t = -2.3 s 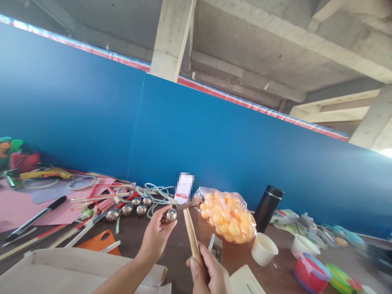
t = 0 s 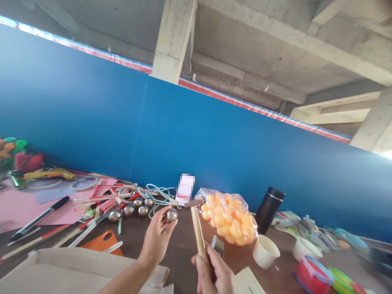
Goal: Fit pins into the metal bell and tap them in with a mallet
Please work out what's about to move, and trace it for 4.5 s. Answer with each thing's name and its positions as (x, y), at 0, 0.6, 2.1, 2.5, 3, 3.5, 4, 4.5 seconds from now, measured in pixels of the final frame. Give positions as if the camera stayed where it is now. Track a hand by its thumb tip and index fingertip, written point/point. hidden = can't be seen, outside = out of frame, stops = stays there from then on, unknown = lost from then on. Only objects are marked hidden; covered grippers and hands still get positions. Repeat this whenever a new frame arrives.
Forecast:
small wooden-handled mallet: (200, 238) (198, 238) (187, 245) (189, 242) (192, 242) (189, 243) (197, 240) (195, 240)
left hand: (175, 219)/(171, 207) (171, 214)/(171, 211) (167, 214)/(171, 211) (168, 215)/(170, 212) (169, 215)/(172, 209) (168, 216)/(171, 209) (168, 214)/(171, 210) (171, 214)/(173, 212)
right hand: (199, 256)/(198, 244) (198, 255)/(197, 244) (190, 265)/(189, 250) (192, 262)/(191, 247) (193, 261)/(191, 248) (193, 262)/(190, 247) (196, 258)/(195, 245) (196, 260)/(194, 246)

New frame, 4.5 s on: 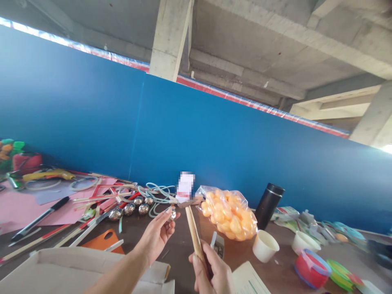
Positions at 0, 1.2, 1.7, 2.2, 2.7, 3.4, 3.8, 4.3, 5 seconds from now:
small wooden-handled mallet: (195, 237) (194, 238) (194, 237) (192, 239) (191, 240) (187, 242) (191, 240) (185, 244) (190, 241)
left hand: (171, 212)/(173, 210) (171, 209)/(172, 216) (164, 207)/(175, 212) (164, 206)/(173, 218) (168, 209)/(173, 218) (169, 208)/(171, 223) (167, 208)/(173, 224) (166, 208)/(169, 225) (166, 208)/(169, 223)
right hand: (196, 256)/(194, 242) (194, 258)/(191, 244) (196, 257)/(194, 243) (193, 260)/(191, 244) (194, 258)/(192, 243) (191, 263)/(189, 247) (193, 260)/(191, 243) (190, 262)/(188, 247) (193, 261)/(190, 245)

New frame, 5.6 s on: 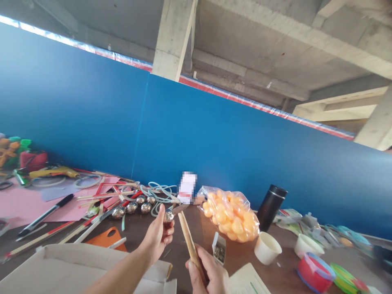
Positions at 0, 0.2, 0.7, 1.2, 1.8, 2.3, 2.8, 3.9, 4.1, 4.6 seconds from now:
shiny round metal bell: (168, 216) (168, 217) (169, 217) (174, 221) (176, 220) (173, 220) (171, 219) (167, 219) (167, 220) (169, 218)
small wooden-handled mallet: (189, 241) (188, 244) (192, 241) (197, 238) (197, 238) (195, 239) (190, 241) (190, 241) (186, 244) (195, 239)
left hand: (167, 205)/(171, 219) (166, 206)/(169, 221) (166, 206)/(175, 218) (175, 210)/(181, 221) (172, 207)/(183, 217) (173, 210)/(181, 215) (167, 205)/(172, 222) (164, 204)/(169, 220) (163, 204)/(169, 221) (166, 204)/(178, 218)

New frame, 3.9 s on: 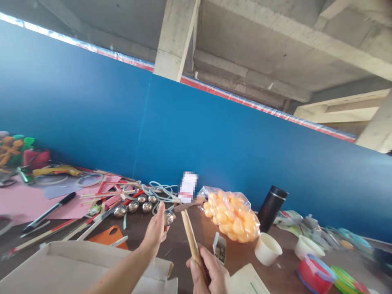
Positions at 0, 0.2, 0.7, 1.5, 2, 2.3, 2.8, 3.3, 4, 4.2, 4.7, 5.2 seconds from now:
shiny round metal bell: (169, 218) (169, 219) (171, 217) (170, 218) (170, 218) (168, 216) (168, 218) (168, 218) (174, 215) (173, 215) (177, 214) (178, 213)
left hand: (166, 203)/(171, 219) (165, 203)/(171, 220) (168, 203)/(179, 218) (168, 203)/(173, 223) (168, 203)/(173, 221) (166, 201)/(177, 215) (166, 202)/(170, 223) (166, 202)/(172, 219) (174, 206)/(178, 214) (174, 206)/(178, 216) (174, 207)/(179, 215) (177, 208)/(178, 212)
right hand: (194, 262)/(192, 246) (192, 263)/(190, 248) (197, 257)/(196, 244) (192, 265)/(191, 248) (190, 264)/(189, 248) (197, 259)/(197, 243) (192, 264)/(191, 249) (193, 263)/(191, 248) (197, 255)/(196, 244) stops

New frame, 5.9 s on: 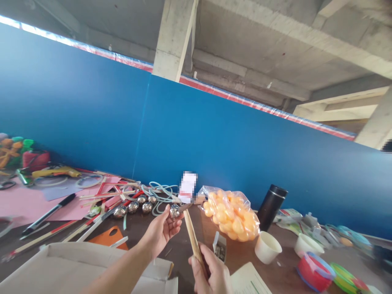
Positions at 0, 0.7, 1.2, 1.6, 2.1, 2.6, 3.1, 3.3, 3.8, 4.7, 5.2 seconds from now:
shiny round metal bell: (175, 212) (174, 212) (170, 214) (171, 216) (171, 216) (171, 216) (168, 215) (169, 217) (169, 217) (168, 217) (166, 220)
left hand: (172, 208)/(175, 213) (171, 208)/(176, 213) (169, 206)/(178, 210) (169, 205)/(174, 218) (169, 204)/(166, 222) (167, 204)/(171, 219) (165, 203)/(175, 215) (166, 205)/(171, 220) (167, 204)/(173, 219) (166, 204)/(174, 219) (166, 205)/(174, 223)
right hand: (196, 256)/(194, 244) (196, 256)/(194, 243) (197, 256)/(196, 243) (195, 260)/(193, 245) (194, 261)/(192, 246) (194, 259)/(193, 245) (196, 258)/(195, 244) (192, 263)/(190, 248) (193, 261)/(191, 246) (193, 261)/(190, 247) (192, 262)/(189, 250)

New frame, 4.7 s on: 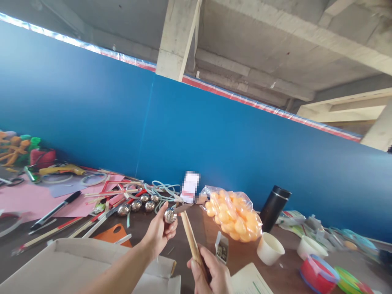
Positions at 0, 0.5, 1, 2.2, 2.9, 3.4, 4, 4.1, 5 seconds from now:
shiny round metal bell: (170, 216) (169, 219) (169, 220) (170, 216) (170, 215) (170, 217) (173, 219) (174, 220) (180, 225)
small wooden-handled mallet: (192, 241) (193, 241) (191, 241) (188, 243) (198, 241) (193, 249) (191, 252) (191, 253) (194, 261)
left hand: (168, 203)/(176, 218) (169, 204)/(176, 222) (168, 204)/(177, 223) (165, 203)/(171, 221) (165, 202)/(177, 216) (169, 203)/(178, 217) (170, 205)/(179, 219) (171, 206)/(180, 219) (175, 210)/(187, 226)
right hand: (195, 259)/(192, 246) (195, 261)/(191, 249) (193, 262)/(190, 248) (193, 262)/(190, 248) (199, 254)/(195, 251) (198, 265)/(192, 256) (197, 271)/(193, 266) (198, 271)/(194, 268) (208, 245)/(203, 245)

